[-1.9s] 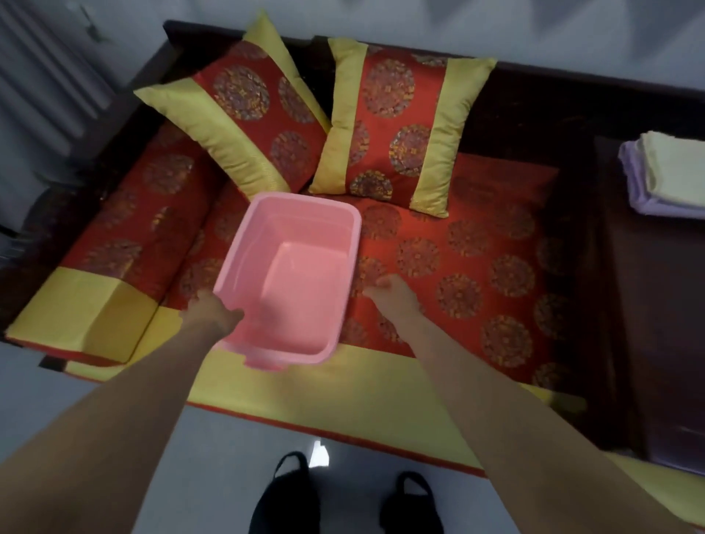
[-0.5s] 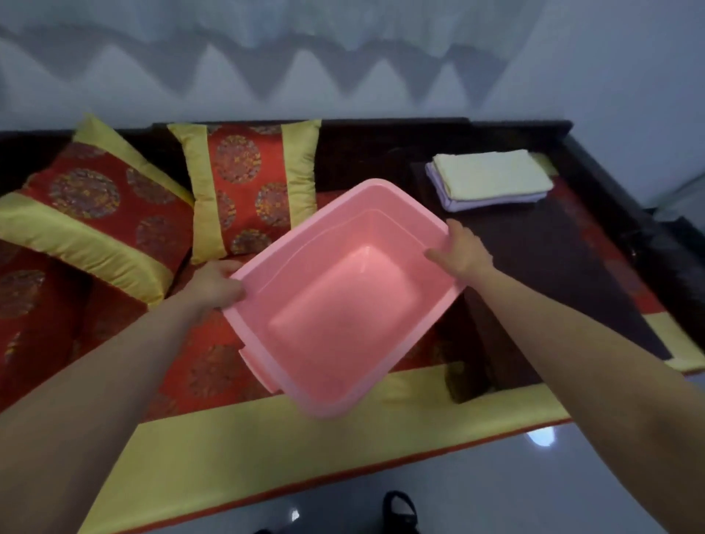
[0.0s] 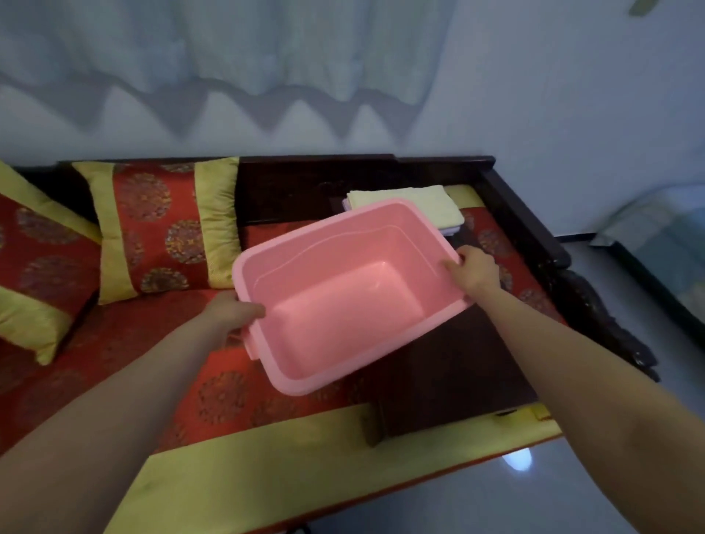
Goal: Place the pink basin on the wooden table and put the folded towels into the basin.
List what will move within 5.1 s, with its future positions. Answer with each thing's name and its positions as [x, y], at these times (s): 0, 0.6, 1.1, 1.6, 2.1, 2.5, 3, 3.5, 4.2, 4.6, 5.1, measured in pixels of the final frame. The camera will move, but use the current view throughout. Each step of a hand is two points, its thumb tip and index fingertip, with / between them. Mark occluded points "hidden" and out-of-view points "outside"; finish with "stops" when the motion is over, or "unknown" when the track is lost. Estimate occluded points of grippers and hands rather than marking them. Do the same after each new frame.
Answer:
pink plastic basin: [352, 295] [431, 287] [446, 306] stops
stack of folded cream and purple towels: [405, 201] [405, 201] [405, 201] [405, 201] [405, 201] [401, 215] [402, 216] [423, 182] [492, 254] [470, 312] [463, 322]
left hand: [264, 313]/[254, 307] [365, 273]/[356, 266] [397, 303]/[385, 296] [401, 273]/[372, 272] [384, 195]/[377, 205] [370, 211]/[351, 227] [380, 209]/[369, 215] [396, 172]/[381, 173] [445, 258]/[430, 256] [444, 308]/[412, 306] [413, 325]/[395, 304]
right hand: [445, 260]/[451, 265] [527, 272]/[529, 263] [548, 291]/[544, 279] [542, 274]/[546, 260] [477, 187]/[477, 198] [442, 197]/[448, 208] [436, 208]/[440, 216] [467, 171]/[466, 173] [541, 244]/[538, 234] [501, 296]/[499, 284] [498, 308]/[502, 276]

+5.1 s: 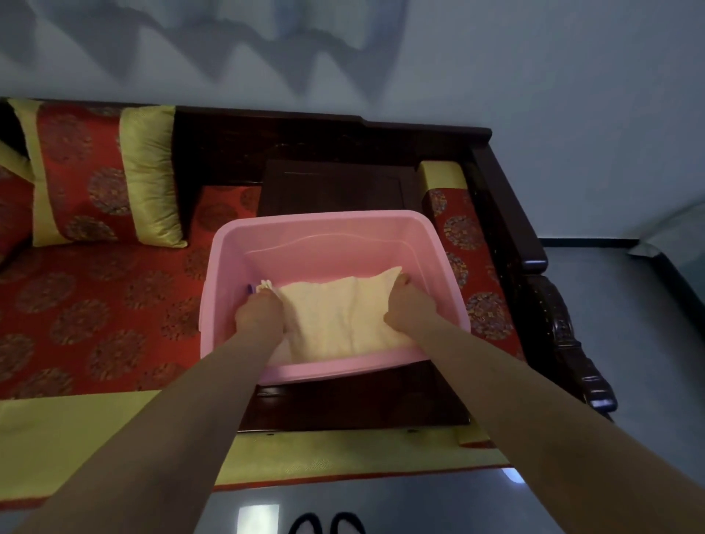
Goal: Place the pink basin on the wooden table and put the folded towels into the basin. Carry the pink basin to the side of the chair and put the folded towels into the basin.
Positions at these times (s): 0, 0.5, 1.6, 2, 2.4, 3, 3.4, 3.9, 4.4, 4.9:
pink plastic basin: [333, 295] [333, 295] outside hidden hidden hidden hidden outside outside outside
stack of folded cream and purple towels: [336, 317] [336, 315] outside hidden hidden hidden hidden outside outside outside
left hand: [270, 311]/[258, 283] [227, 292]/[196, 281] unknown
right hand: [393, 307]/[411, 268] [433, 266]/[452, 245] outside outside unknown

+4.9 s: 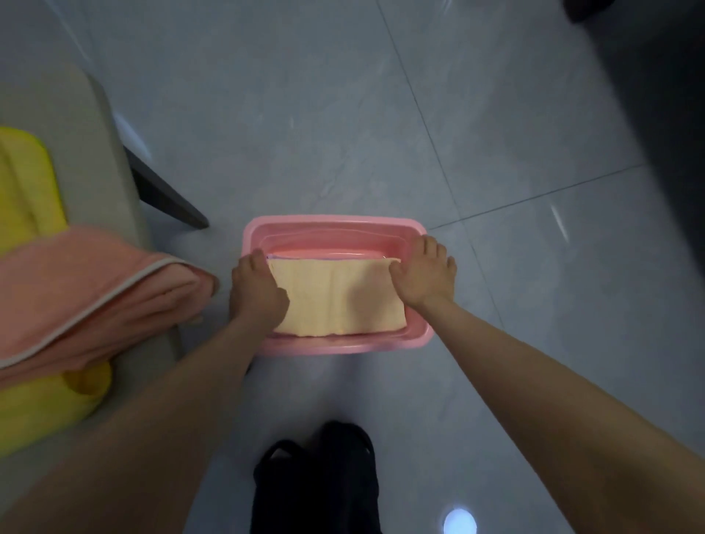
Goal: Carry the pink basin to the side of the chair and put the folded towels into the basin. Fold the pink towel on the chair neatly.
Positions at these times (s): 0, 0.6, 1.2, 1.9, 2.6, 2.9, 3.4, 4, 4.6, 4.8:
pink towel with white trim: [83, 303] [83, 303] [138, 322] [112, 275] [45, 211] outside [136, 299] [157, 302] [110, 301] [110, 303]
left hand: [268, 290]/[252, 254] outside outside outside unknown
right hand: [397, 258]/[422, 236] outside/[19, 201] outside outside outside unknown

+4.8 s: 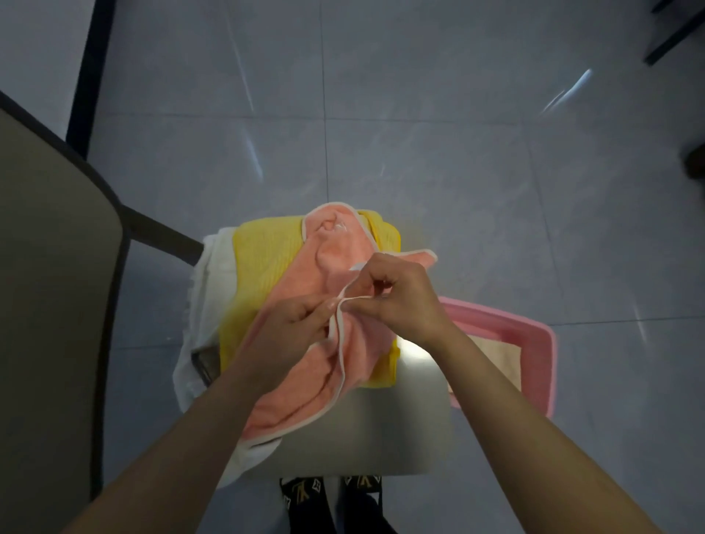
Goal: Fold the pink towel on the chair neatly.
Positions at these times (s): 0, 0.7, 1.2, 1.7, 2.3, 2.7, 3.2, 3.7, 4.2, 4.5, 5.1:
pink towel with white trim: [325, 330] [308, 342] [311, 342] [330, 342] [330, 347] [326, 319] outside [321, 343] [316, 355] [322, 352] [329, 340]
left hand: [335, 299]/[346, 318] [293, 430]/[306, 422] [338, 431]/[348, 420] [333, 427]/[335, 416] [345, 433]/[341, 427] [242, 303]/[227, 302] outside [161, 475]/[186, 452] [203, 495]/[226, 466] [265, 267]/[264, 262] [245, 238]/[237, 256]
right hand: [342, 304]/[358, 295] [401, 305]/[402, 310] [353, 257]/[353, 255] [418, 277]/[415, 279] [423, 287]/[429, 283] [466, 196]/[452, 180] outside [494, 369]/[472, 364] [431, 449]/[417, 433] [400, 289]/[412, 312] [423, 255]/[420, 270]

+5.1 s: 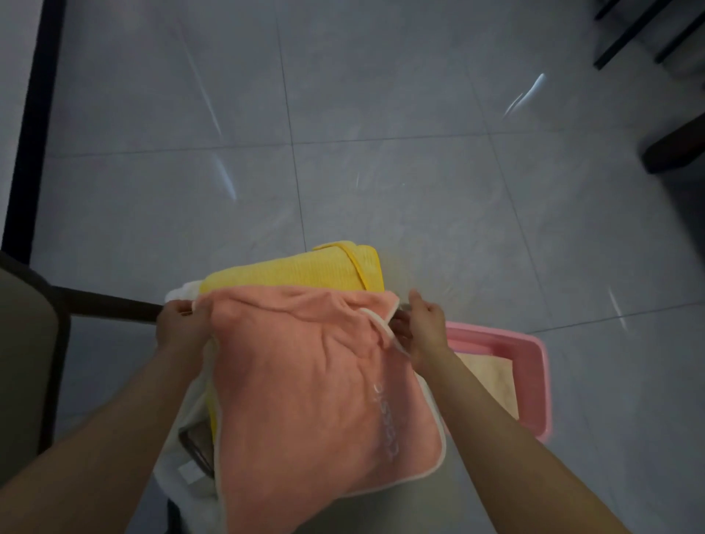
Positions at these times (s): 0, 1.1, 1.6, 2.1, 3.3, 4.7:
pink towel with white trim: [314, 396] [315, 383] [312, 392] [330, 459] outside [375, 471]
left hand: [213, 293]/[206, 312] [186, 275]/[182, 274] [213, 307]/[211, 294] outside [297, 528]/outside [321, 464]/[301, 421]
right hand: [405, 292]/[403, 308] [384, 258]/[389, 240] [382, 269]/[380, 264] [446, 492]/[419, 464] [462, 455]/[475, 448] [428, 433]/[441, 383]

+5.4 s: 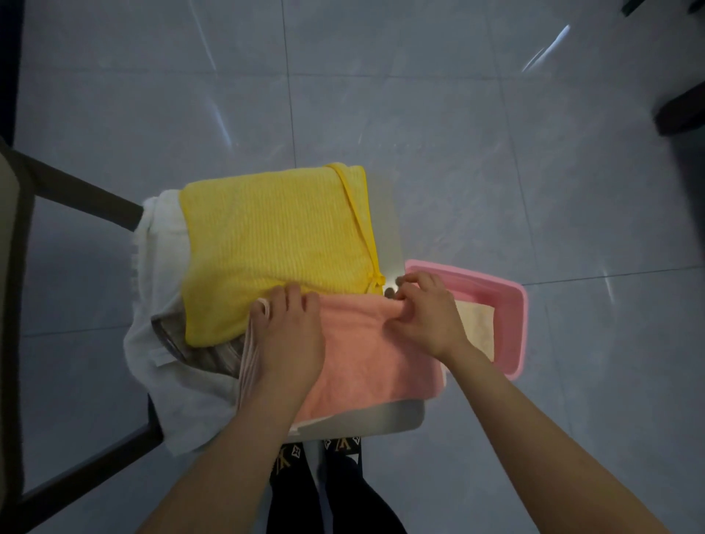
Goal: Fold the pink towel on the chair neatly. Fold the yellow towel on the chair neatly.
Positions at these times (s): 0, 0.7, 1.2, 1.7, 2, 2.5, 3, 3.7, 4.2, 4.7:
pink towel with white trim: [347, 355] [343, 394] [342, 379] [339, 385] stops
yellow towel: [281, 244] [281, 244] [281, 244] [279, 254] [267, 229] [259, 246] [290, 366] [302, 354] [305, 350] [305, 333]
left hand: [303, 338]/[300, 312] [272, 368]/[276, 353] [333, 411]/[320, 354] [218, 287]/[182, 293] [168, 249]/[168, 270] [102, 286]/[109, 281] [204, 472]/[184, 477] [222, 232]/[218, 230] [235, 246]/[208, 227] [180, 198]/[159, 204]
right hand: [392, 323]/[394, 303] [408, 370]/[416, 342] [378, 372]/[375, 327] [343, 237]/[351, 237] [359, 145]/[358, 152] [411, 201]/[397, 221] [384, 401]/[382, 377] [390, 262]/[385, 252] [359, 238]/[364, 215] [425, 186]/[420, 197]

